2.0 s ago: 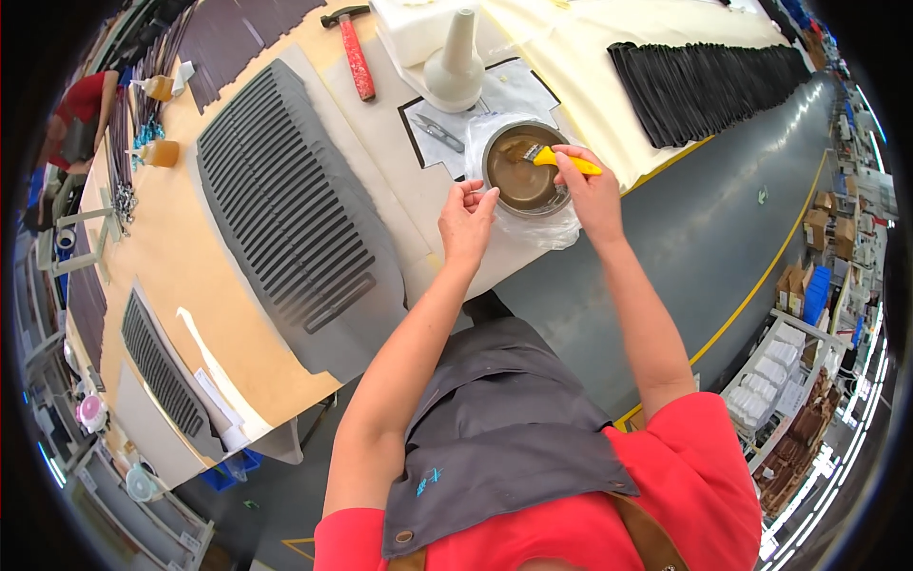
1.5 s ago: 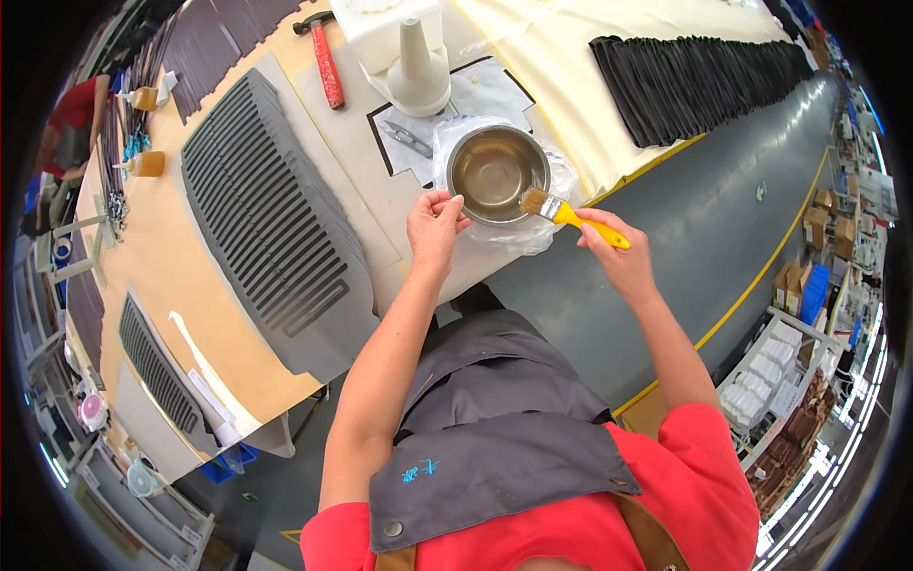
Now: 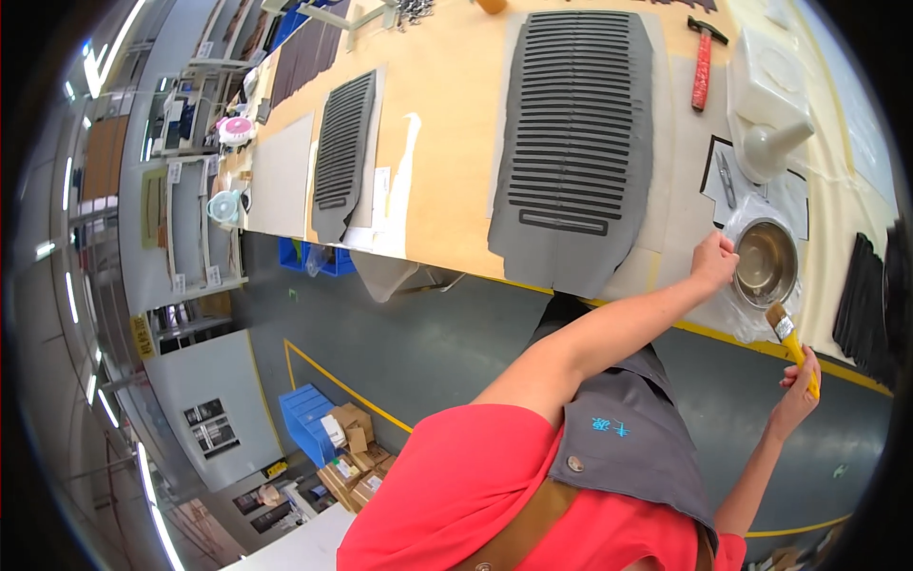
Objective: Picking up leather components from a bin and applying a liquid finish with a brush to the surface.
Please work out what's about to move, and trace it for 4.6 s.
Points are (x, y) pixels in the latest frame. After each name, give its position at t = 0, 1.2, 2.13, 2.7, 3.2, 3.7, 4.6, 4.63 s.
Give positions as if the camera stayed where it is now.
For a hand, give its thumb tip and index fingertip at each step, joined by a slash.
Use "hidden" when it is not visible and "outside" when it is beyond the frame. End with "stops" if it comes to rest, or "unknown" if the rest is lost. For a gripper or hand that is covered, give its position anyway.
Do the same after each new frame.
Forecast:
yellow-handled paintbrush: (795, 347) (712, 152) (641, 7) (627, 41) outside (641, 5) (650, 4) outside
left hand: (736, 258)/(730, 251) (567, 157)/(559, 141) unknown
right hand: (808, 356)/(804, 345) (742, 139)/(730, 141) outside/(644, 5) (623, 30)/(629, 44) outside outside/(642, 7) (647, 3)/(652, 10) outside

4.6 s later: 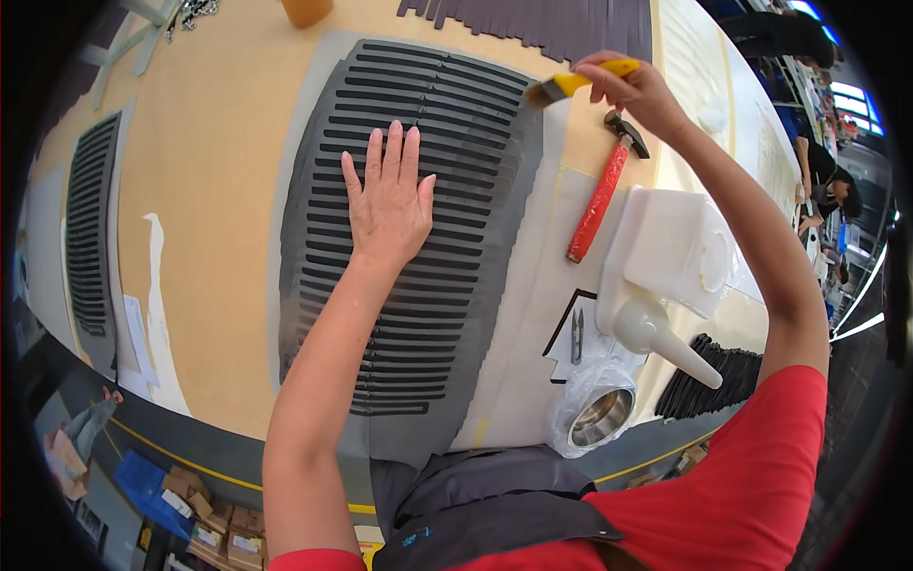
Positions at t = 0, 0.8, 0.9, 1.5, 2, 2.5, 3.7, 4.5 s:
yellow-handled paintbrush: (578, 80) (581, 68) (572, 70) (538, 84) (508, 65) (523, 39) (449, 20) (470, 17)
right hand: (583, 70)/(575, 75) (581, 54)/(574, 59) (576, 61)/(569, 66) (543, 72)/(538, 81) (513, 50)/(505, 55) (526, 28)/(523, 36) (444, 12)/(445, 15) outside/(472, 5)

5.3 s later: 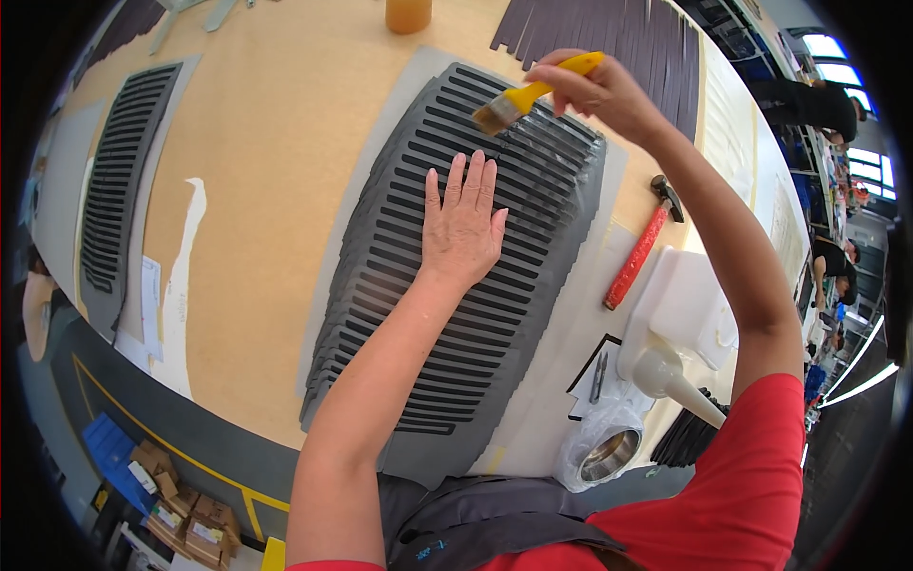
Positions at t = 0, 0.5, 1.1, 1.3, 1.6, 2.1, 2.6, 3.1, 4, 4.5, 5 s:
yellow-handled paintbrush: (534, 91) (481, 94) (481, 68) (478, 67) (483, 63) (480, 89) (509, 89) (524, 39) (537, 76) (528, 60) (532, 50)
right hand: (541, 74)/(530, 81) (483, 73)/(472, 84) (496, 40)/(489, 51) (479, 49)/(471, 57) (476, 51)/(476, 61) (482, 73)/(476, 80) (510, 76)/(508, 78) (528, 28)/(523, 32) (543, 58)/(538, 65) (534, 41)/(527, 52) (532, 32)/(531, 42)

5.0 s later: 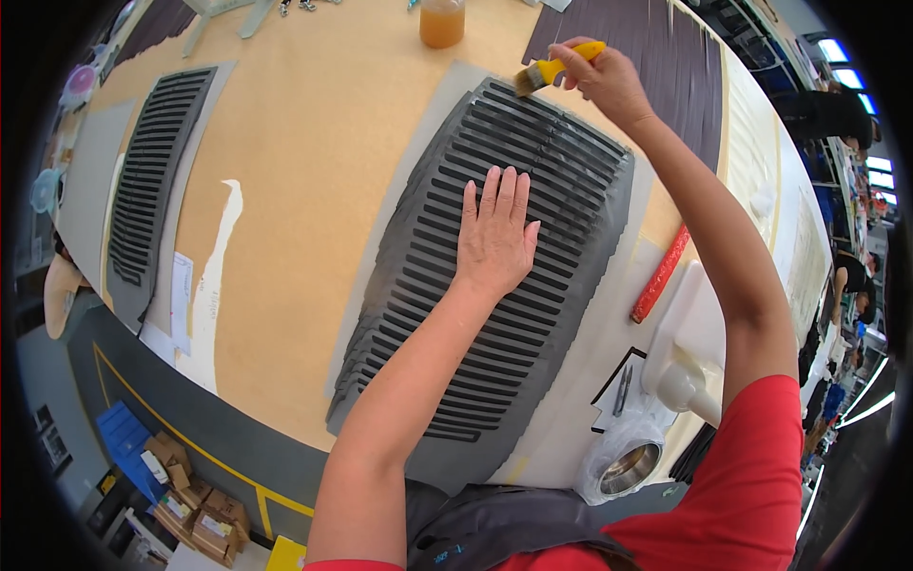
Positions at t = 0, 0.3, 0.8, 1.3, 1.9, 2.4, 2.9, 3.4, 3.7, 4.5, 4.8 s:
yellow-handled paintbrush: (556, 66) (619, 115) (666, 132) (604, 181) (601, 127) (546, 131) (613, 105) (553, 81) (588, 96) (641, 135) (634, 181)
right hand: (556, 48)/(555, 57) (623, 92)/(619, 108) (673, 116)/(666, 128) (613, 164)/(604, 171) (605, 118)/(598, 120) (549, 126)/(543, 125) (604, 93)/(598, 98) (563, 70)/(555, 73) (597, 80)/(588, 84) (650, 113)/(646, 126) (639, 161)/(634, 176)

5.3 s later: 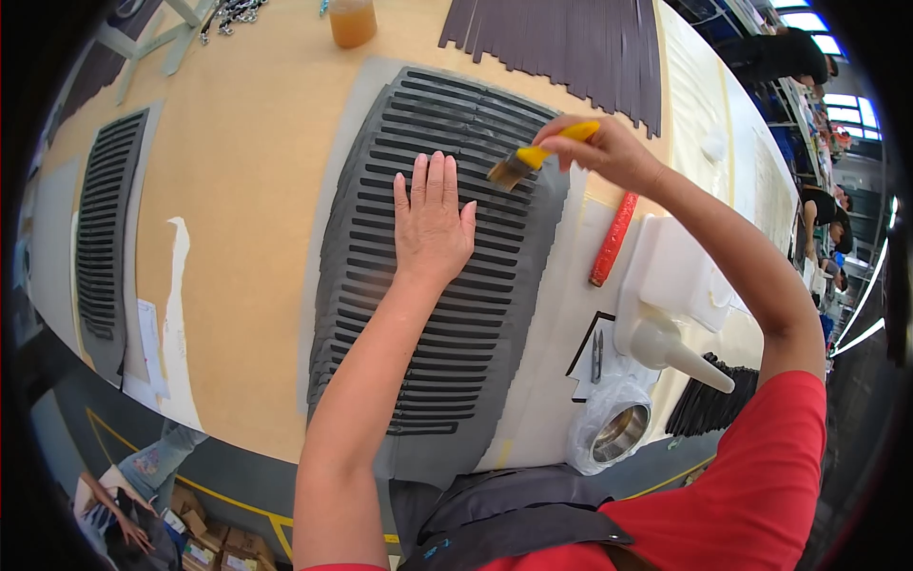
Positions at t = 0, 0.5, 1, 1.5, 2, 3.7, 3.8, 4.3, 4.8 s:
yellow-handled paintbrush: (541, 153) (543, 89) (651, 106) (731, 383) (648, 462) (608, 496) (617, 487) (619, 477) (671, 471)
left hand: (470, 206)/(449, 158) (471, 204)/(450, 157) (470, 199)/(445, 151) (470, 203)/(448, 149) (523, 402)/(534, 380) (578, 408)/(569, 400) (579, 408)/(570, 402) (584, 405)/(573, 400) (508, 406)/(503, 391)
right hand: (545, 143)/(542, 151) (544, 89)/(539, 89) (697, 102)/(653, 89) (780, 397)/(762, 362) (652, 470)/(650, 459) (607, 502)/(610, 492) (621, 493)/(617, 483) (635, 487)/(628, 475) (695, 489)/(685, 466)

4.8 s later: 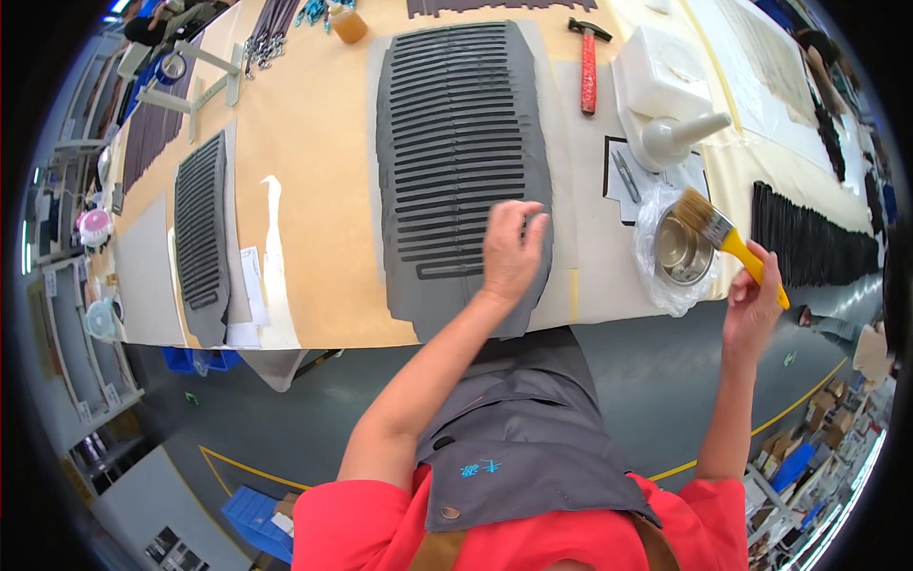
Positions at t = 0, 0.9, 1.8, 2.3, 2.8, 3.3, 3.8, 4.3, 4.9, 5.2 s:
yellow-handled paintbrush: (738, 248) (509, 90) (484, 25) (464, 90) (462, 69) (435, 70) (430, 66) (412, 65) (400, 44) (409, 23)
right hand: (773, 260)/(751, 242) (507, 80)/(508, 93) (481, 17)/(481, 25) (458, 83)/(460, 90) (454, 51)/(461, 61) (429, 59)/(437, 69) (417, 50)/(427, 62) (402, 47)/(409, 58) (393, 31)/(400, 43) (401, 7)/(405, 19)

